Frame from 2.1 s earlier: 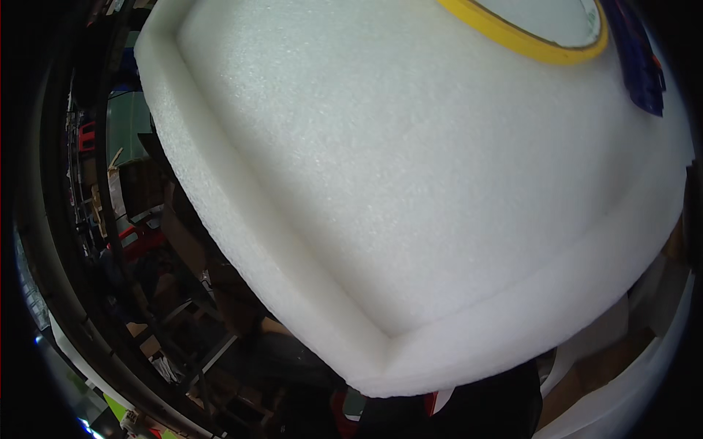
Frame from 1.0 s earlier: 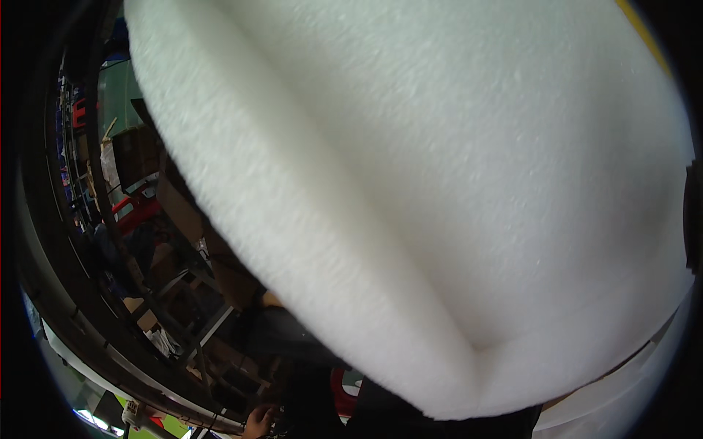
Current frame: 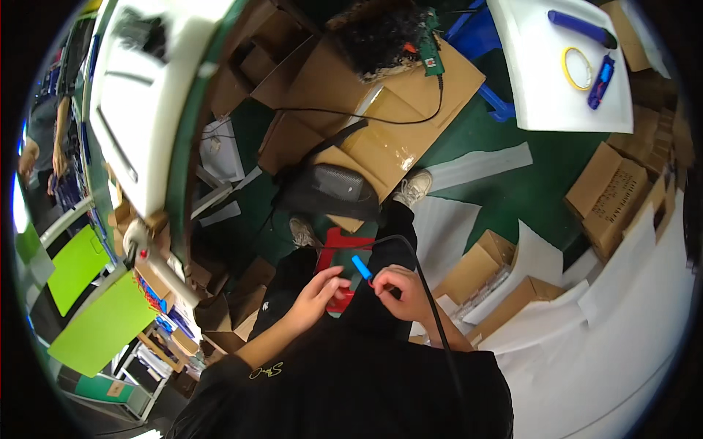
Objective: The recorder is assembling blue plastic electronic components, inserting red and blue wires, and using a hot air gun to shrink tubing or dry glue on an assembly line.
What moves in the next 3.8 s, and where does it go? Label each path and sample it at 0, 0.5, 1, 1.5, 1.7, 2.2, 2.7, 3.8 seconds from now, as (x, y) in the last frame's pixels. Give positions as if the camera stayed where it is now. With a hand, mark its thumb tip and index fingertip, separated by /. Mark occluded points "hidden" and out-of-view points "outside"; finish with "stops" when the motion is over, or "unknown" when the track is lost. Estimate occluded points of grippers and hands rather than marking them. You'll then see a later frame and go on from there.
red plastic stool: (343, 258) (343, 258) (362, 278) (379, 287) (356, 283) (365, 249) (346, 218) hidden
blue battery with red wire: (361, 268) (240, 325) (190, 330) (146, 309) (136, 302) (142, 324) (157, 339) (153, 309)
left hand: (334, 280)/(341, 271) (234, 332)/(241, 322) (186, 337)/(192, 326) (141, 310)/(153, 307) (135, 308)/(145, 303) (141, 327)/(144, 317) (160, 344)/(156, 330) (149, 316)/(146, 303)
right hand: (380, 289)/(381, 288) (285, 340)/(281, 338) (349, 316)/(356, 294) (350, 287)/(358, 278) (337, 254)/(347, 248) (352, 249)/(360, 248) (337, 238)/(340, 245) (305, 251)/(297, 236)

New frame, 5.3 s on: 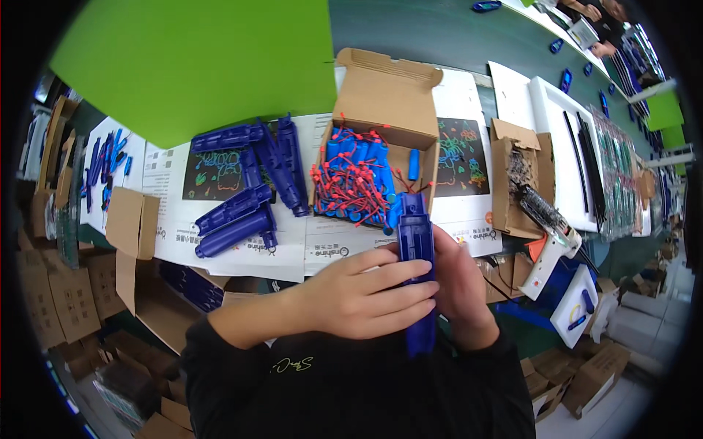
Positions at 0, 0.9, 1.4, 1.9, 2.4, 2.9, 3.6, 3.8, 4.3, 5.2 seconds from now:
white hot glue gun: (555, 234) (555, 234) (555, 234) (567, 222) (618, 263) (559, 253) (547, 248) (545, 252) (566, 241) (582, 220)
dark blue plastic shell: (416, 274) (423, 276) (339, 268) (400, 231) (402, 194) (423, 193) (424, 184) (421, 185) (429, 186) (250, 183)
left hand: (392, 294)/(415, 295) (414, 308)/(427, 275) (361, 302)/(370, 278) (404, 258)/(416, 236) (383, 163)/(427, 185) (404, 157)/(438, 201) (404, 152)/(433, 198) (402, 155)/(432, 197) (408, 153)/(440, 191) (215, 167)/(269, 157)
right hand: (463, 241)/(422, 225) (438, 258)/(413, 232) (553, 280)/(542, 275) (551, 245)/(556, 240) (583, 292)/(586, 251) (523, 290)/(520, 262) (514, 284)/(511, 260) (513, 290)/(511, 265) (526, 276)/(523, 252) (580, 237)/(568, 224)

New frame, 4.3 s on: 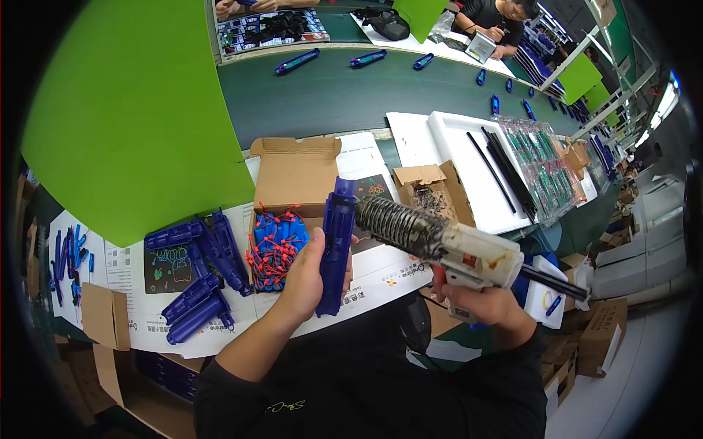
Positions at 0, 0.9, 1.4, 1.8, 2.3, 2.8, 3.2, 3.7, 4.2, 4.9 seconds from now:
white hot glue gun: (467, 252) (501, 224) (463, 227) (451, 231) stops
blue battery with red wire: (330, 230) (330, 230) (330, 230) (332, 230) (335, 231) (302, 269) (280, 275) (283, 278) (272, 269) (292, 267)
dark blue plastic shell: (336, 247) (194, 270) (224, 281) (239, 287) (244, 285) (266, 281) (274, 283) (282, 281) (271, 275) (290, 273)
left hand: (314, 225)/(351, 248) (169, 263)/(208, 250) (210, 274)/(251, 271) (228, 271)/(275, 272) (239, 265)/(284, 269) (258, 259)/(303, 266) (266, 261)/(307, 277) (273, 260)/(311, 274) (289, 271)/(305, 264) (299, 265)/(333, 272)
right hand: (446, 293)/(436, 275) (505, 238)/(492, 232) (474, 216)/(481, 233) (330, 233)/(338, 223) (343, 228)/(333, 202) (312, 265)/(305, 239) (290, 266)/(294, 249) (283, 258)/(289, 245) (309, 260)/(295, 244) (305, 232)/(294, 230)

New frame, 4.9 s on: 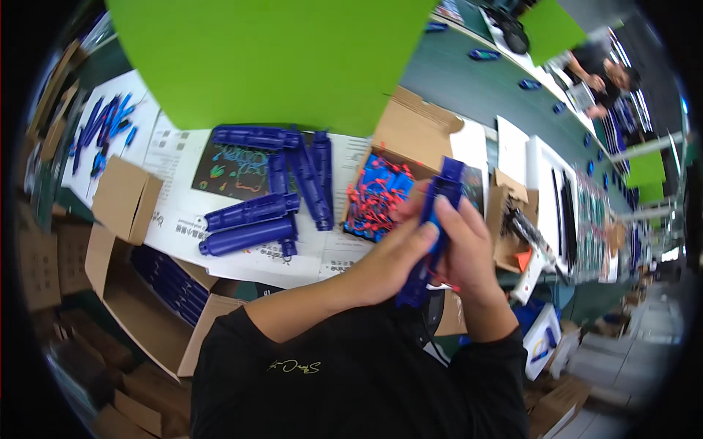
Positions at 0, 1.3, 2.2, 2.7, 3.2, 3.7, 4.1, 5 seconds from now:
white hot glue gun: (534, 248) (532, 253) (588, 273) (542, 281) (517, 294) (528, 281) (519, 297) (538, 281)
blue battery with red wire: (433, 227) (551, 128) stops
dark blue plastic shell: (431, 233) (548, 133) stops
dark blue plastic shell: (250, 212) (376, 212) (394, 246) (419, 244) (419, 233) (422, 240) (420, 234) (431, 237)
left hand: (430, 227)/(444, 244) (360, 171)/(402, 196) (383, 206)/(416, 229) (413, 204)/(436, 228) (410, 196)/(434, 217) (417, 203)/(433, 232) (414, 196)/(433, 213) (429, 204)/(443, 225)
right hand: (446, 197)/(424, 189) (541, 278)/(529, 286) (558, 302)/(568, 268) (522, 331)/(513, 298) (500, 343)/(491, 310) (503, 330)/(497, 299) (502, 338)/(498, 301) (518, 326)/(524, 281)

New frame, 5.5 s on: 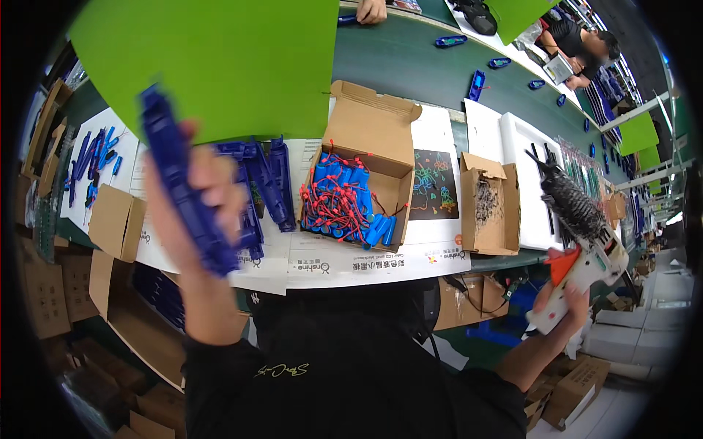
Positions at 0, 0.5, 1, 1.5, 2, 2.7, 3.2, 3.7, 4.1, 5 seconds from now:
white hot glue gun: (585, 244) (517, 233) stops
blue battery with red wire: (389, 230) (389, 230) (388, 228) (398, 227) (410, 252) (407, 261) (401, 257) (392, 267) (403, 271) (418, 61)
dark blue plastic shell: (185, 181) (267, 224) (301, 241) (375, 240) (387, 244) (392, 263) (392, 263) (388, 271) (406, 269) (416, 71)
dark blue plastic shell: (244, 239) (244, 239) (244, 239) (244, 239) (244, 239) (244, 239) (244, 239) (244, 239) (244, 239) (217, 250)
left hand: (162, 162)/(209, 133) (242, 196)/(283, 194) (286, 208)/(323, 213) (392, 220)/(392, 217) (417, 265)/(401, 228) (387, 230)/(406, 247) (385, 230)/(406, 244) (394, 248)/(403, 246) (412, 284)/(419, 254) (222, 259)/(203, 229)
right hand: (567, 281)/(563, 244) (523, 244)/(515, 266) (408, 203)/(409, 196) (406, 290)/(416, 284) (411, 261)/(413, 235) (417, 253)/(420, 240) (401, 257)/(411, 240) (397, 259)/(402, 243) (426, 270)/(421, 235) (432, 59)/(438, 59)

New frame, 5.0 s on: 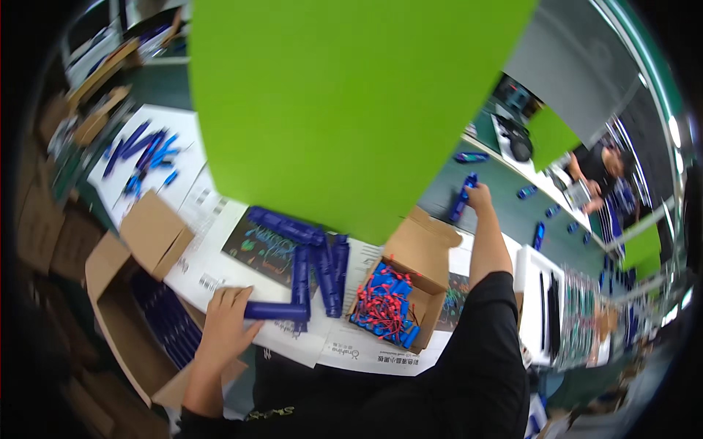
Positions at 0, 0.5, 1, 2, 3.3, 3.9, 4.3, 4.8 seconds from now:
white hot glue gun: (514, 351) (514, 351) (514, 351) (516, 353) (489, 382) (491, 385) (481, 392) (490, 382)
dark blue plastic shell: (464, 198) (520, 248) stops
dark blue plastic shell: (269, 311) (350, 328) (424, 336) (410, 333) (421, 338) stops
left hand: (265, 317)/(259, 286) (358, 316)/(345, 318) (420, 349)/(427, 329) (411, 327)/(414, 326) (420, 323)/(425, 337) stops
right hand: (479, 189)/(484, 189) (384, 335)/(388, 300) (408, 372)/(439, 338) (502, 369)/(510, 359) (473, 404)/(472, 382) (472, 403)/(472, 390) (459, 412)/(463, 401) (477, 402)/(477, 378)

